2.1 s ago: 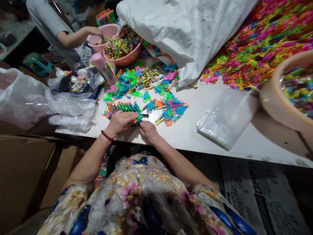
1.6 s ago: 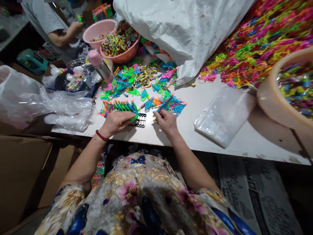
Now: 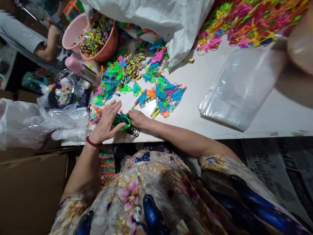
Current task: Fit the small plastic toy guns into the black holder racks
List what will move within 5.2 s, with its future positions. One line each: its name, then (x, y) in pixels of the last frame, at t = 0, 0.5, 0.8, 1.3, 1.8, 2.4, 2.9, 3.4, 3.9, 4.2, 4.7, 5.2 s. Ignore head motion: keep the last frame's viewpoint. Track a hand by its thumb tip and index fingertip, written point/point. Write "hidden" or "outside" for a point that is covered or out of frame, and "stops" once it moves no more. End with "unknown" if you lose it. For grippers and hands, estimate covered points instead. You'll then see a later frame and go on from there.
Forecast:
black holder rack with toy guns: (115, 121) (116, 121) (116, 121) (116, 121) (116, 120) (111, 122) (110, 125) (112, 123) stops
blue toy gun with pink barrel: (142, 99) (142, 99) (142, 99) (142, 99) (142, 99) (144, 97) (138, 103) (126, 111) (133, 107) (131, 109) (139, 103) (139, 116)
left hand: (125, 124)/(124, 104) (128, 127)/(132, 110) (128, 128)/(131, 114) (125, 128)/(126, 126) (126, 127)/(125, 125) (126, 125)/(123, 124) (123, 122)/(124, 123) stops

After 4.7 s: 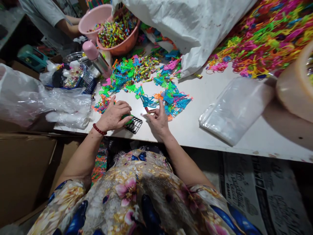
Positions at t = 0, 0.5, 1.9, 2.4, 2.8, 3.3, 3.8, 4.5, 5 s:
blue toy gun with pink barrel: (147, 102) (145, 115) (134, 115) (134, 115) (134, 116) (134, 119) hidden hidden hidden
green toy gun with yellow barrel: (139, 92) (139, 92) (139, 92) (139, 92) (139, 92) (139, 92) (139, 92) (154, 102) (139, 118)
left hand: (132, 117)/(130, 118) (127, 115)/(131, 116) (128, 116)/(130, 114) (131, 117)/(139, 106) (134, 120)/(140, 108) (134, 122)/(136, 115) (134, 110)/(132, 107) (134, 98)/(135, 105) (131, 96)/(135, 102)
right hand: (146, 114)/(154, 101) (137, 116)/(138, 116) (132, 118)/(131, 117) (131, 118)/(131, 118) (131, 117)/(131, 117) (131, 120)/(129, 115) (142, 99)/(143, 94) (144, 110)/(145, 108) (136, 120)/(134, 122)

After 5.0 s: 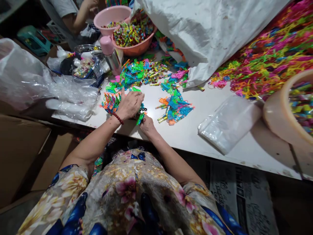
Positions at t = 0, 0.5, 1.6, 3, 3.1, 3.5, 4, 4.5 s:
green toy gun with yellow barrel: (141, 118) (141, 116) (143, 112) (139, 109) (139, 109) hidden hidden hidden
blue and green toy gun: hidden hidden (172, 114) (172, 114) (172, 114) (173, 105) (163, 107) (152, 110)
left hand: (143, 95)/(144, 102) (142, 94)/(144, 103) (142, 94)/(144, 103) (147, 115)/(145, 103) (147, 117)/(145, 103) (148, 121)/(145, 111) stops
right hand: (140, 119)/(138, 121) (139, 119)/(141, 120) (139, 118)/(138, 118) (137, 119)/(135, 119) (139, 119)/(137, 119) (167, 109)/(169, 106) unknown

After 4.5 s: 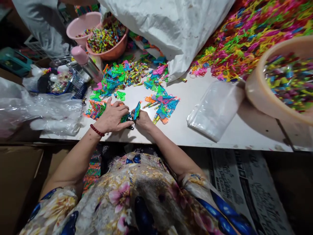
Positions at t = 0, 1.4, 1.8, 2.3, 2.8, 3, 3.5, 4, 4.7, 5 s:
blue and green toy gun: (136, 112) hidden (131, 110) (132, 112) (129, 111) (129, 113) hidden hidden hidden hidden
green and blue toy gun: hidden hidden hidden hidden hidden hidden hidden (168, 111) (147, 114) (147, 117)
left hand: (132, 122)/(129, 115) (130, 117)/(131, 109) (131, 116)/(131, 108) (130, 117)/(135, 106) (131, 114)/(132, 108) (131, 117)/(130, 112) (128, 114)/(129, 112) (130, 109)/(131, 107) (130, 110)/(133, 111) (130, 110)/(134, 110)

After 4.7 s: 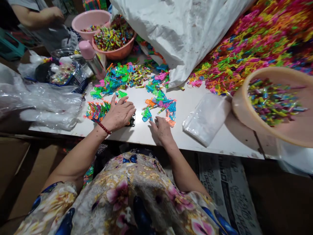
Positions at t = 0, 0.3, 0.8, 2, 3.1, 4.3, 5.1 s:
green and blue toy gun: (147, 116) (146, 119) (137, 119) (131, 119) (130, 114) hidden hidden
orange and blue toy gun: (150, 103) (150, 103) (150, 103) (150, 103) (150, 103) (146, 112) (134, 107)
left hand: (134, 110)/(135, 111) (133, 110)/(136, 110) (133, 109)/(135, 111) (133, 109)/(135, 110) (131, 118)/(133, 116) (129, 127)/(134, 113) (129, 130)/(131, 120)
right hand: (149, 121)/(152, 120) (151, 121)/(152, 121) (135, 124)/(137, 126) (128, 125)/(126, 124) (126, 124)/(126, 124) (139, 119)/(142, 118) (129, 116)/(129, 108)

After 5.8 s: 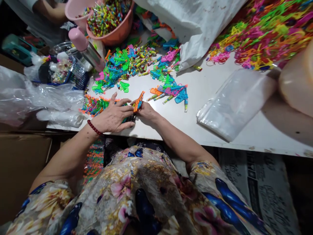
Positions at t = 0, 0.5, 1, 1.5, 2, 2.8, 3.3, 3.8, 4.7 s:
black holder rack with toy guns: (109, 110) (109, 111) (105, 111) (104, 118) (101, 118) (104, 121) (100, 121) (103, 119) (105, 118)
orange and blue toy gun: (138, 102) (134, 104) (133, 111) (139, 104) (137, 105) (137, 105) hidden hidden hidden
left hand: (135, 124)/(135, 117) (133, 123)/(134, 116) (128, 126)/(129, 125) (113, 122)/(111, 110) (83, 112)/(74, 106) (91, 109)/(95, 98) (110, 139)/(109, 130) (109, 138)/(110, 136) (106, 137)/(106, 138)
right hand: (131, 110)/(131, 106) (132, 111)/(129, 108) (130, 117)/(128, 114) (142, 112)/(142, 108) (119, 121)/(116, 107) (116, 140)/(117, 121) (110, 135)/(109, 130) (114, 129)/(114, 132) (116, 124)/(119, 124)

